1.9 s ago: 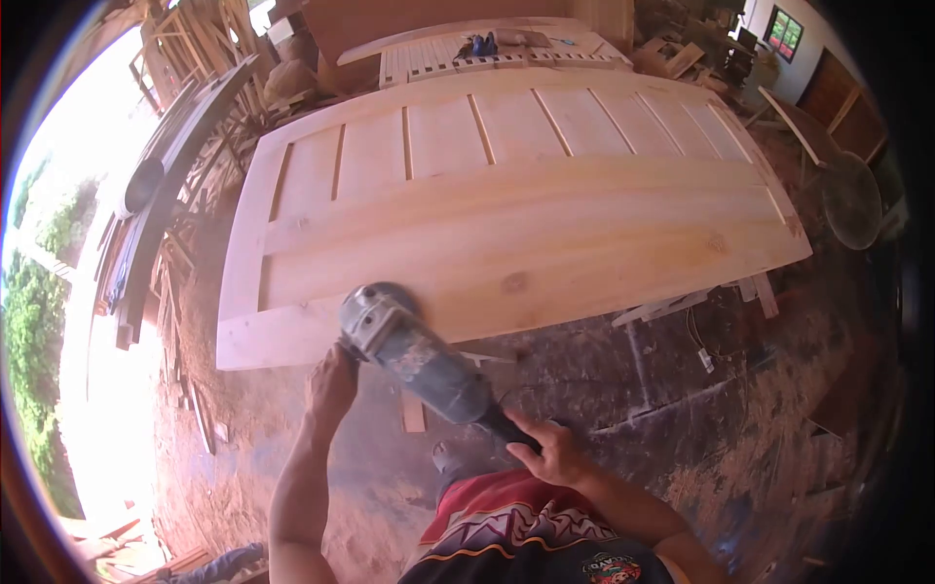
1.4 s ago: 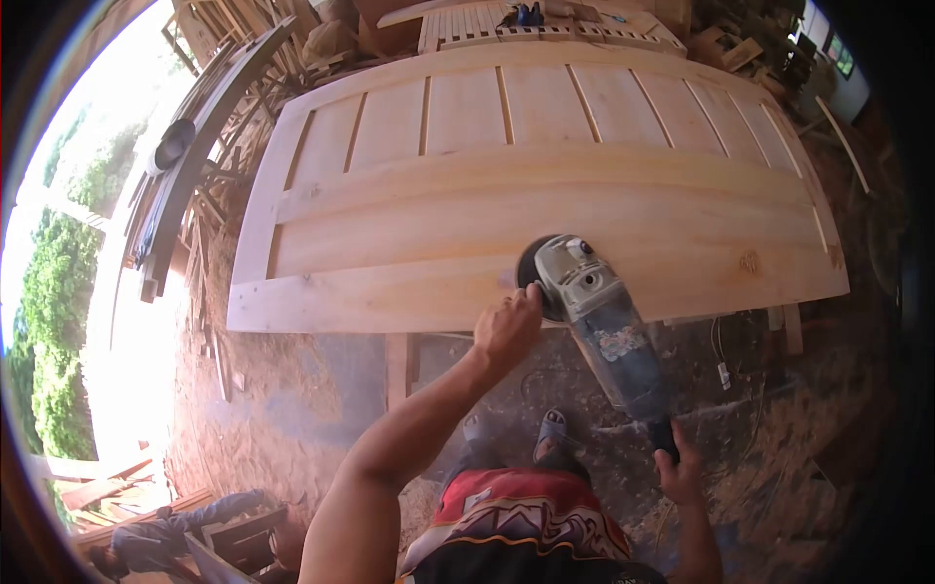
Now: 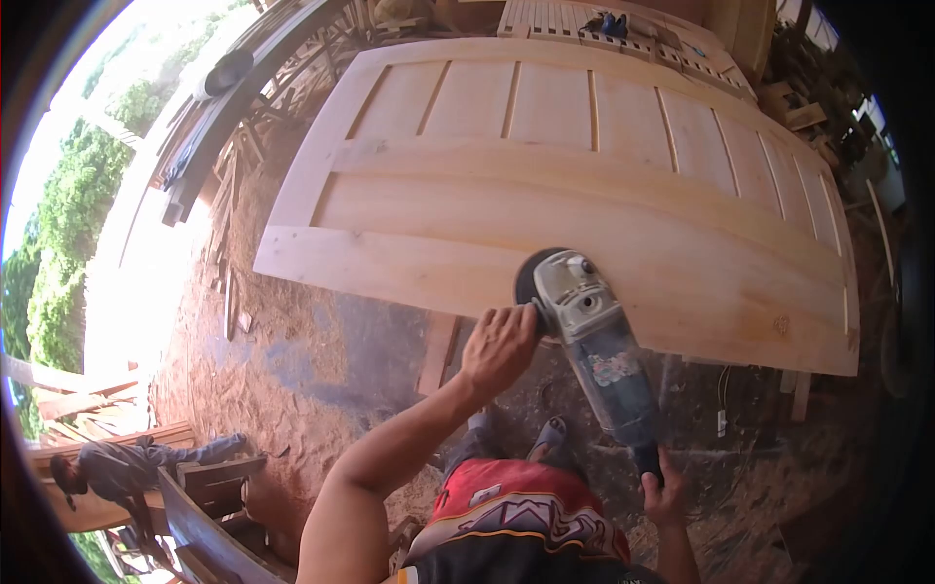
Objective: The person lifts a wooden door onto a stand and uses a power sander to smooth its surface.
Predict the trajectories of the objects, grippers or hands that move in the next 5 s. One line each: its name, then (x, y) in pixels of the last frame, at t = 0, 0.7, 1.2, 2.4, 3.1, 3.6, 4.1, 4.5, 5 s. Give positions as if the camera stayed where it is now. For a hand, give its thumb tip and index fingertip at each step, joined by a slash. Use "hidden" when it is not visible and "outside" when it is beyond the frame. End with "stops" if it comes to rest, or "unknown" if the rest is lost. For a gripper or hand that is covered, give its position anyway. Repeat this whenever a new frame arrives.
large blue-grey power sander: (602, 355) (497, 323) (700, 361) (440, 289) (347, 284) (252, 263) (361, 288) (294, 271) (273, 264)
left hand: (537, 331)/(527, 321) (428, 315)/(414, 309) (644, 351)/(643, 327) (378, 292)/(367, 293) (297, 291)/(294, 286) (234, 267)/(230, 269) (309, 282)/(306, 278) (261, 265)/(257, 268) (247, 264)/(241, 265)
right hand: (645, 475)/(656, 444) (587, 439)/(592, 401) (720, 477)/(732, 447) (537, 395)/(541, 360) (425, 377)/(435, 342) (291, 310)/(285, 280) (421, 405)/(445, 375) (343, 362)/(351, 331) (315, 345)/(323, 313)

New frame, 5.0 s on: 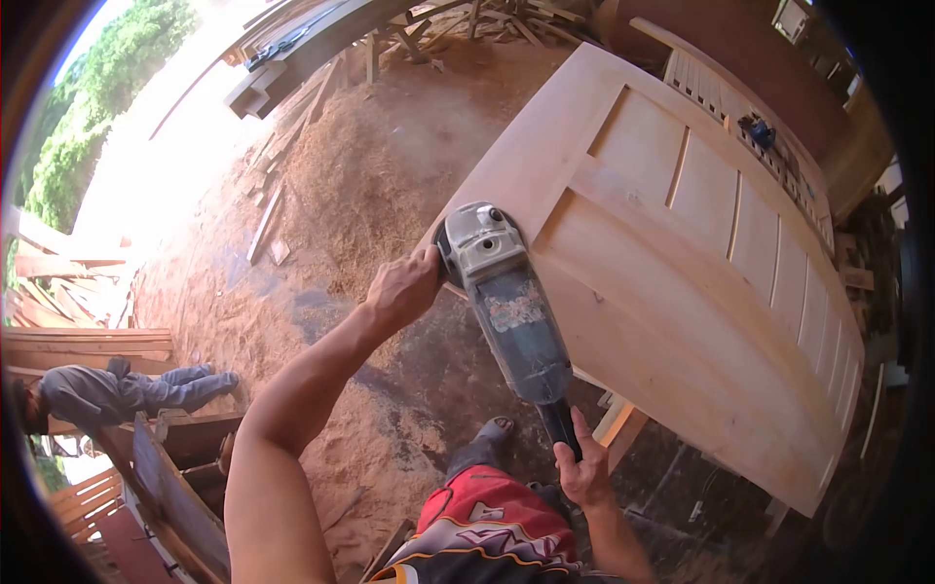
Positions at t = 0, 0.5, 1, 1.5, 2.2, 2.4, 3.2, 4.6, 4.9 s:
large blue-grey power sander: (510, 307) (621, 392) (599, 363) (668, 416) (702, 443) (716, 456) (715, 460) (641, 437) (542, 358)
left hand: (445, 274)/(427, 267) (566, 343)/(559, 335) (544, 318)/(533, 304) (631, 375)/(620, 366) (676, 407)/(670, 396) (693, 419)/(695, 411) (677, 445)/(707, 412) (572, 431)/(606, 392) (459, 354)/(466, 292)
right hand: (561, 446)/(576, 407) (611, 521)/(629, 492) (605, 496)/(625, 466) (656, 528)/(668, 505) (678, 544)/(687, 522) (686, 551)/(695, 531) (672, 555)/(687, 535) (626, 545)/(643, 521) (574, 484)/(593, 449)

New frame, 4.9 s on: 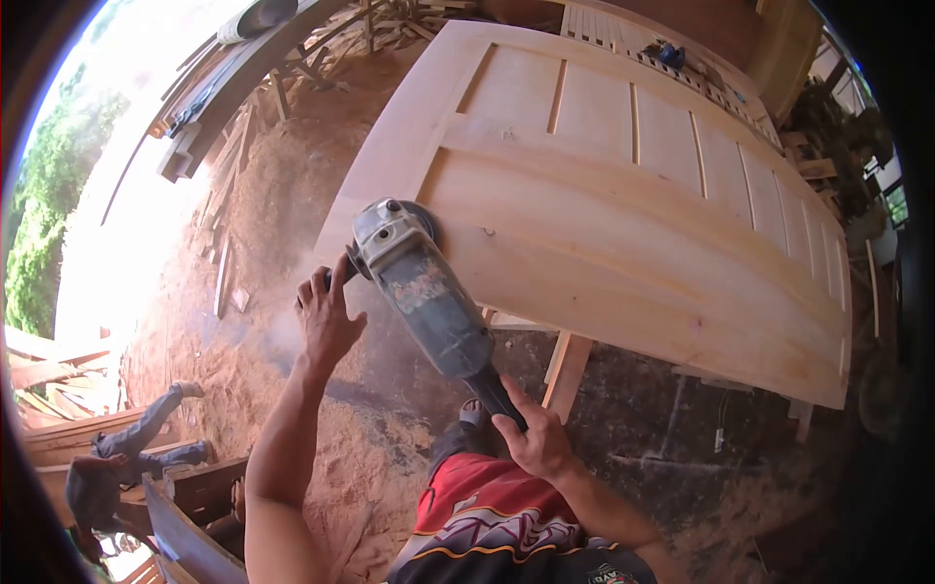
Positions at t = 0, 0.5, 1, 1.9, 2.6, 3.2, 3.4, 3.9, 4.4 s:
large blue-grey power sander: (424, 295) (575, 320) (679, 365) (408, 255) (574, 320) (601, 329) (611, 330) (676, 310) (642, 312)
left hand: (359, 318)/(344, 256) (494, 327)/(496, 265) (617, 337)/(628, 312) (346, 236)/(339, 233) (488, 286)/(486, 279) (523, 291)/(518, 282) (529, 289)/(527, 282) (604, 248)/(604, 241) (581, 260)/(573, 249)
right hand: (496, 419)/(507, 376) (617, 456)/(629, 422) (679, 487)/(694, 458) (479, 374)/(489, 333) (616, 458)/(627, 427) (636, 465)/(646, 435) (641, 467)/(651, 437) (687, 468)/(698, 443) (655, 468)/(674, 434)

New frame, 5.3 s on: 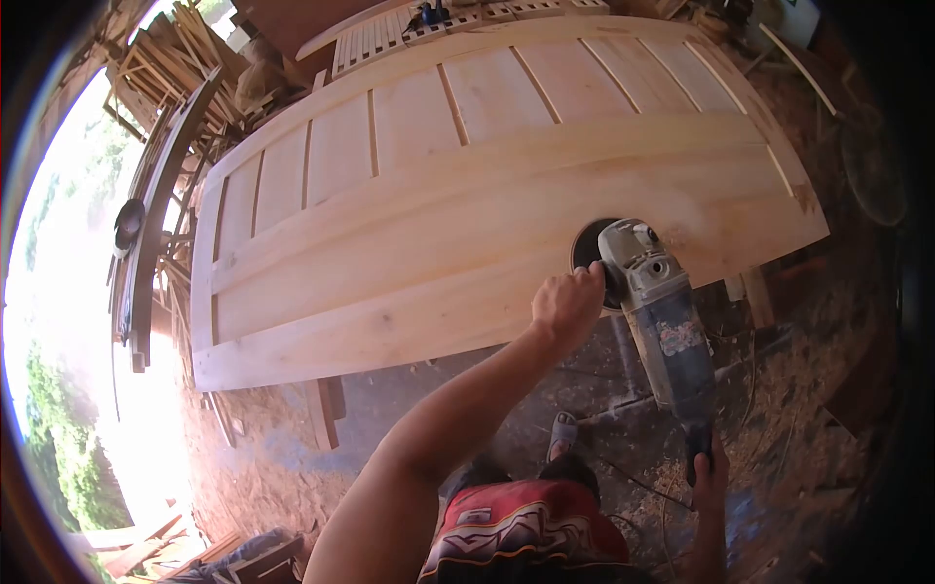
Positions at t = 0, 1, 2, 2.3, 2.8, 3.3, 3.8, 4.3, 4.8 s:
large blue-grey power sander: (669, 327) (628, 382) (421, 381) (625, 350) (484, 356) (325, 375) (632, 326) (711, 297) (715, 305)
left hand: (588, 293)/(580, 283) (537, 363)/(534, 355) (360, 371)/(350, 366) (536, 324)/(531, 317) (407, 345)/(401, 340) (280, 370)/(275, 370) (562, 313)/(550, 309) (648, 278)/(638, 272) (653, 286)/(644, 281)
right hand: (704, 453)/(707, 426) (673, 496)/(687, 460) (521, 485)/(520, 448) (668, 473)/(682, 439) (578, 472)/(586, 434) (401, 457)/(391, 417) (702, 438)/(706, 404) (760, 402)/(761, 371) (763, 408)/(763, 379)

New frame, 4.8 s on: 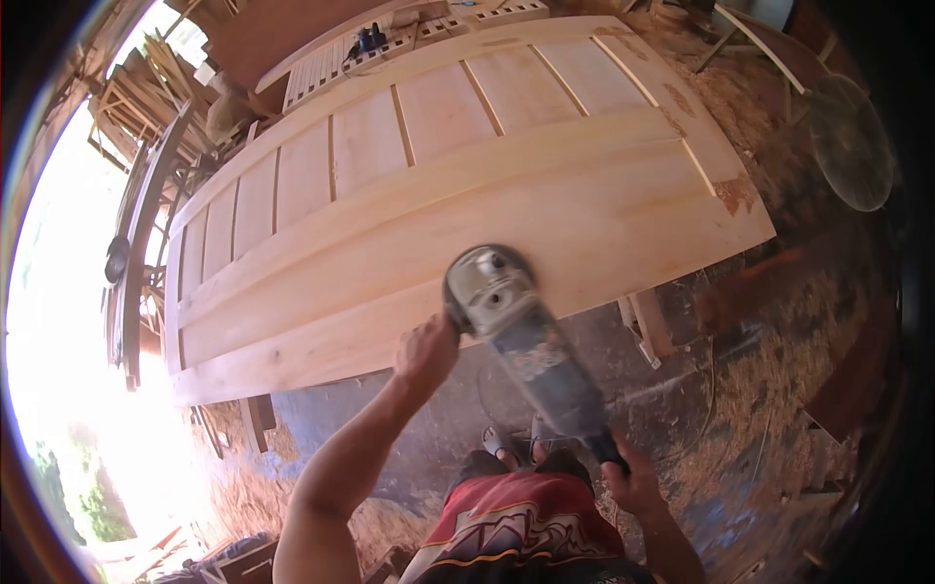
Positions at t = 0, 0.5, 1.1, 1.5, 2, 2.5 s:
large blue-grey power sander: (530, 347) (571, 346) (374, 385) (593, 355) (577, 354) (320, 381)
left hand: (452, 330)/(444, 324) (485, 328)/(483, 322) (323, 383)/(315, 377) (509, 351)/(501, 348) (493, 356)/(485, 353) (282, 382)/(278, 383)
right hand: (603, 466)/(612, 431) (634, 464)/(644, 430) (474, 477)/(468, 443) (669, 461)/(674, 425) (663, 454)/(665, 419) (403, 441)/(394, 408)

